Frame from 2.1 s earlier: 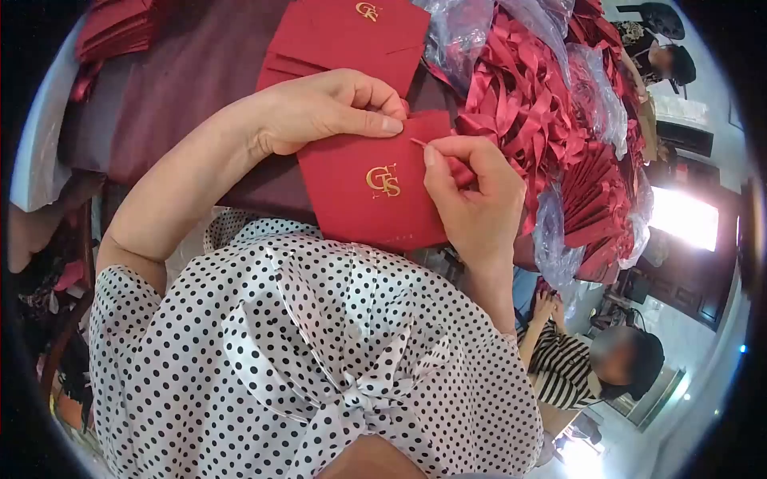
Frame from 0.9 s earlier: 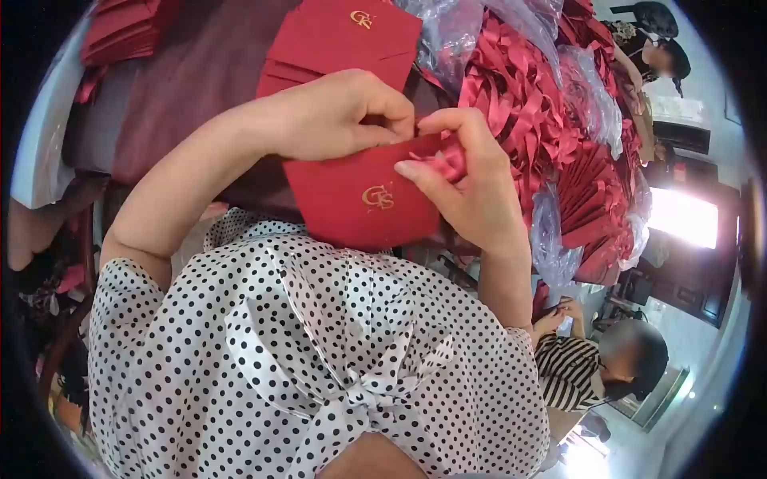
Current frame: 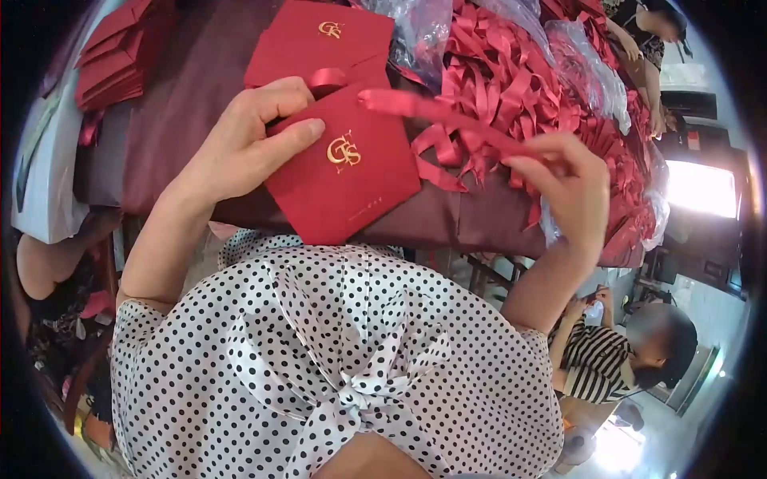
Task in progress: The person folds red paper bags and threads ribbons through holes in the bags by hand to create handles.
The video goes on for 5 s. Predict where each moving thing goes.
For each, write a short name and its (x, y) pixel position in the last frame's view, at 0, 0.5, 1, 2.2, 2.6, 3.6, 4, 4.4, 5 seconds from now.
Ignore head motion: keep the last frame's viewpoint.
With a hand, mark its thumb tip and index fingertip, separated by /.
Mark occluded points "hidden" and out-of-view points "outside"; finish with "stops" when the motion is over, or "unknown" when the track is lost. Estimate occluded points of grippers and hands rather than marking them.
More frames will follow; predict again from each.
red paper bag with gold logo: (343, 165) (354, 161) (364, 166) (319, 195) (321, 199) (355, 216) (349, 221) (325, 185) (490, 230)
red satin ribbon: (449, 120) (418, 131) (439, 150) (404, 123) (402, 124) (341, 208) (338, 177) (272, 157) (485, 184)
left hand: (323, 132)/(299, 134) (329, 147)/(309, 138) (319, 125)/(292, 126) (320, 146)/(302, 151) (319, 146)/(301, 148) (267, 170)/(258, 158) (354, 208)/(351, 205) (204, 84)/(257, 75) (405, 135)/(440, 83)
right hand: (490, 151)/(504, 132) (523, 176)/(532, 161) (458, 226)/(442, 212) (343, 166)/(340, 156) (338, 164)/(339, 157) (373, 265)/(347, 239) (368, 283)/(351, 265) (380, 255)/(382, 234) (423, 288)/(477, 239)

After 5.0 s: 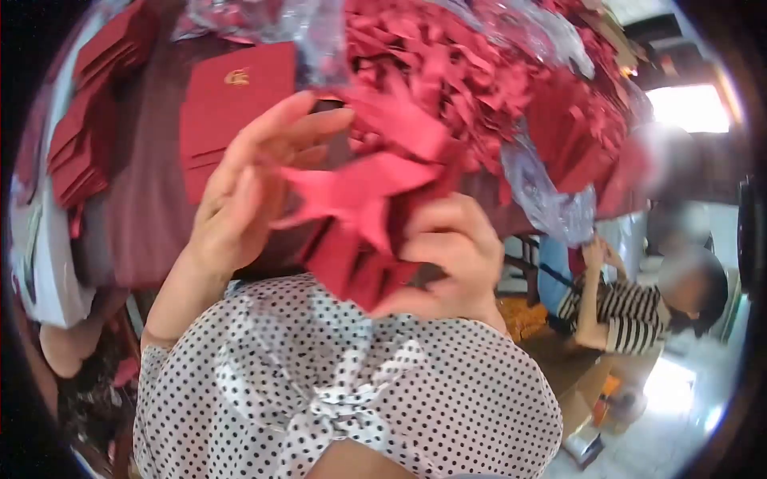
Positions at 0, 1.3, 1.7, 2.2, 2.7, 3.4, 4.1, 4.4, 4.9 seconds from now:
red paper bag with gold logo: (378, 237) (562, 149) (592, 153) (582, 146) hidden hidden hidden hidden hidden
red paper bag with gold logo: (234, 102) (234, 102) (234, 102) (200, 136) (216, 224) (266, 232) (258, 234) (261, 249) (261, 258)
red satin ribbon: hidden hidden hidden hidden (344, 160) (307, 169) (259, 189) (269, 193) (275, 217)
left hand: (207, 208)/(265, 117) (202, 177)/(208, 189) (191, 179)/(198, 190) (207, 86)/(201, 60) (163, 174)/(152, 154) (251, 202)/(246, 189) (245, 200)/(241, 190) (239, 208)/(235, 201) (249, 220)/(253, 208)
right hand: (328, 317)/(358, 255) (525, 160)/(584, 154) (541, 149)/(586, 142) (565, 167)/(610, 159) (359, 197)/(355, 161) (318, 196)/(303, 182) (274, 193)/(277, 190) (262, 199)/(273, 181) (261, 224)/(262, 204)

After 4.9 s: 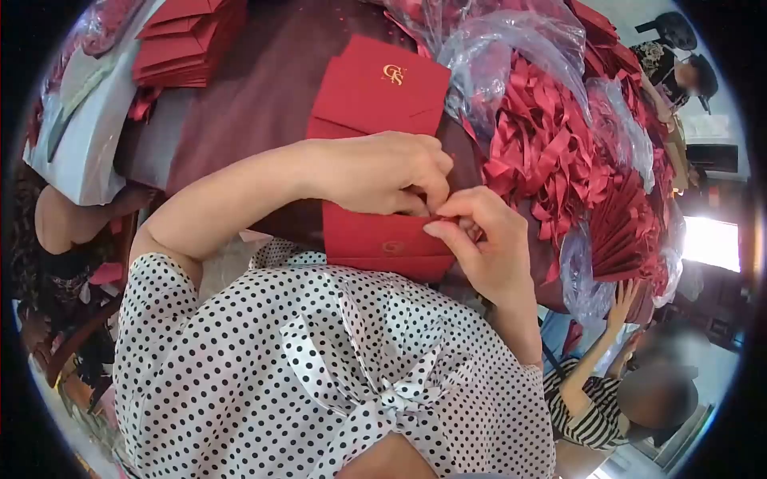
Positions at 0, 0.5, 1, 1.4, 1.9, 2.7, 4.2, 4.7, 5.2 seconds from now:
red paper bag with gold logo: (386, 239) (394, 232) (404, 213) (409, 215) (397, 226) (389, 233) (379, 237) (376, 237) (377, 246)
red satin ribbon: (443, 218) (418, 183) (490, 254) (494, 201) (471, 190) (469, 194) (463, 198) (453, 198) (414, 181)
left hand: (414, 205)/(425, 198) (395, 203)/(393, 182) (388, 194)/(352, 173) (382, 191)/(366, 191) (390, 177)/(374, 190) (391, 183)/(366, 197) (392, 185)/(377, 191) (387, 183)/(372, 189) (376, 206)/(364, 208)
right hand: (427, 216)/(440, 202) (437, 225)/(450, 203) (524, 351)/(532, 335) (526, 309)/(517, 299) (406, 217)/(411, 204) (397, 217)/(407, 215) (385, 222)/(396, 225) (389, 208)/(393, 208) (380, 226)/(401, 200)

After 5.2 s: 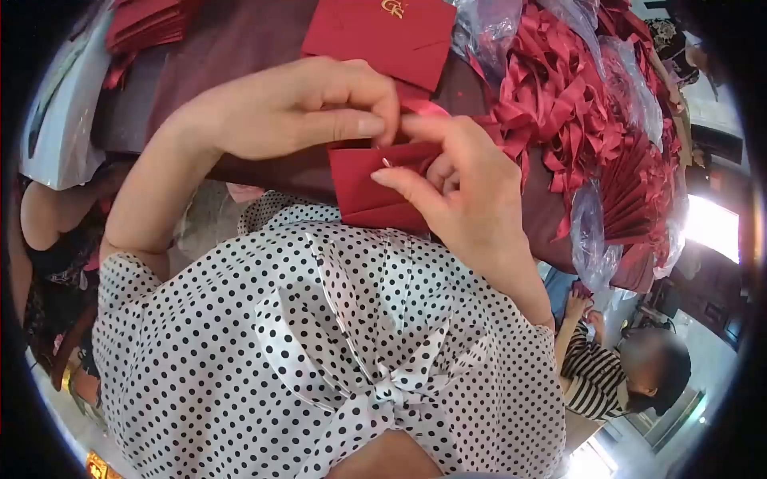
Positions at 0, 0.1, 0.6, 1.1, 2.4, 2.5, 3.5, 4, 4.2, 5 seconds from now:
red paper bag with gold logo: (381, 192) (377, 199) (414, 183) (419, 179) (403, 146) (394, 150) (389, 160) (371, 170) (397, 169) (428, 159)
red satin ribbon: (425, 114) (432, 120) (407, 107) (441, 4) (448, 67) (436, 72) (430, 82) (428, 90) (386, 94) (474, 70)
red satin ribbon: hidden hidden hidden hidden (507, 138) (497, 136) (471, 135) (441, 136) (426, 99) (521, 177)
left hand: (380, 141)/(365, 146) (379, 134)/(367, 142) (385, 54)/(386, 44) (380, 77)/(406, 62) (411, 83)/(402, 80) (402, 90)/(395, 87) (407, 105)/(400, 108) (397, 136)/(400, 125) (362, 35)/(347, 42) (407, 124)/(366, 107)
right hand: (384, 167)/(409, 136) (387, 178)/(414, 139) (432, 220)/(443, 210) (471, 200)/(494, 154) (478, 111)/(480, 98) (464, 108)/(464, 96) (432, 118)/(441, 104) (425, 151)/(445, 123) (441, 141)/(461, 122) (605, 353)/(598, 338)

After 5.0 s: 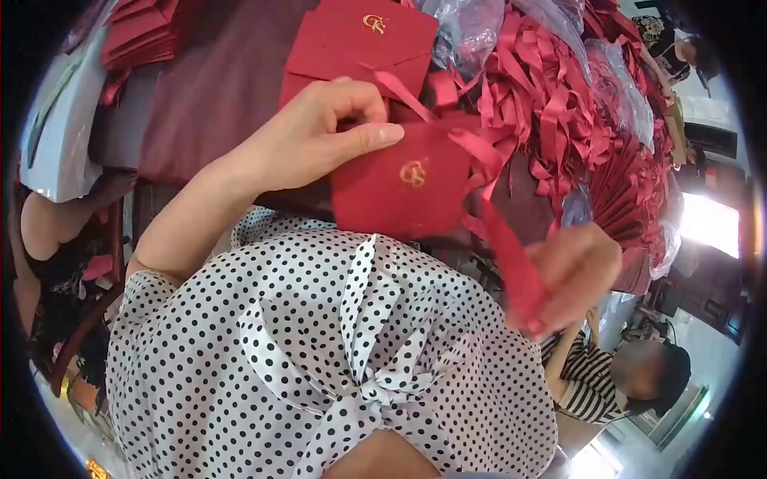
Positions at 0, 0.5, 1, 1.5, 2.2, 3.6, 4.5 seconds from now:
red paper bag with gold logo: (401, 177) (391, 195) (369, 197) (358, 207) (354, 215) (398, 188) (634, 271)
red satin ribbon: (443, 87) (433, 96) (425, 97) (427, 96) (424, 104) (382, 122) hidden
red satin ribbon: (489, 192) (444, 149) (425, 161) (436, 131) (442, 145) (422, 173) hidden
left hand: (380, 145)/(341, 130) (379, 140)/(356, 155) (377, 144)/(353, 151) (375, 153)/(362, 138) (368, 173)/(365, 159) (361, 184)/(373, 163) (374, 123)/(380, 131)
right hand: (581, 361)/(571, 348) (455, 189)/(469, 173) (386, 181)/(399, 180) (384, 175)/(402, 171) (376, 190)/(392, 187) (404, 197)/(420, 155) (666, 283)/(669, 267)

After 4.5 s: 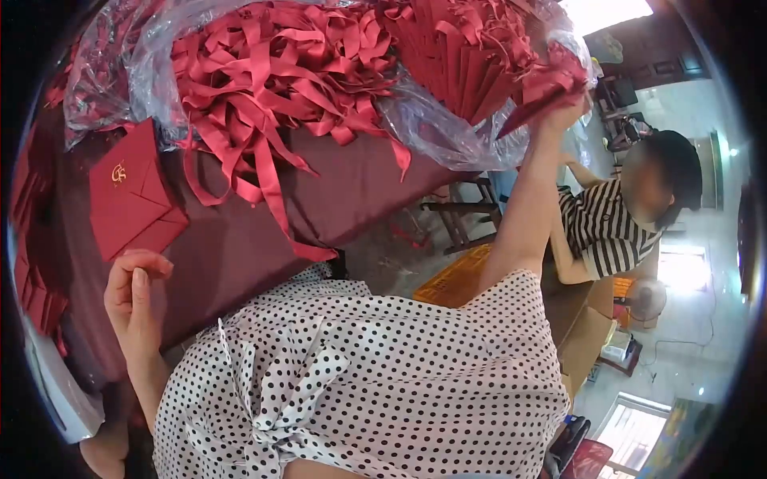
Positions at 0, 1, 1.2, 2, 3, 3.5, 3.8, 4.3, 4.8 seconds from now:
red paper bag with gold logo: (542, 102) (508, 72) (503, 60) (536, 82) hidden hidden hidden hidden hidden
red paper bag with gold logo: (134, 192) (138, 200) (131, 210) (182, 247) (196, 270) (191, 278) (183, 295) stops
red satin ribbon: hidden hidden hidden hidden (311, 113) (164, 273) (170, 267) (168, 283) (178, 260)
left hand: (138, 269)/(153, 262) (104, 162)/(100, 151) (113, 166)/(106, 152) (99, 250)/(97, 240) (144, 261)/(139, 256) (147, 259)/(141, 258) (139, 277)/(145, 261) (149, 300)/(143, 286) (143, 277)/(146, 279)
right hand: (585, 83)/(574, 64) (493, 70)/(511, 66) (488, 67)/(510, 62) (530, 111)/(531, 102) (342, 143)/(346, 120) (159, 268)/(148, 260) (154, 251)/(144, 241) (154, 271)/(155, 261) (167, 270)/(167, 262)

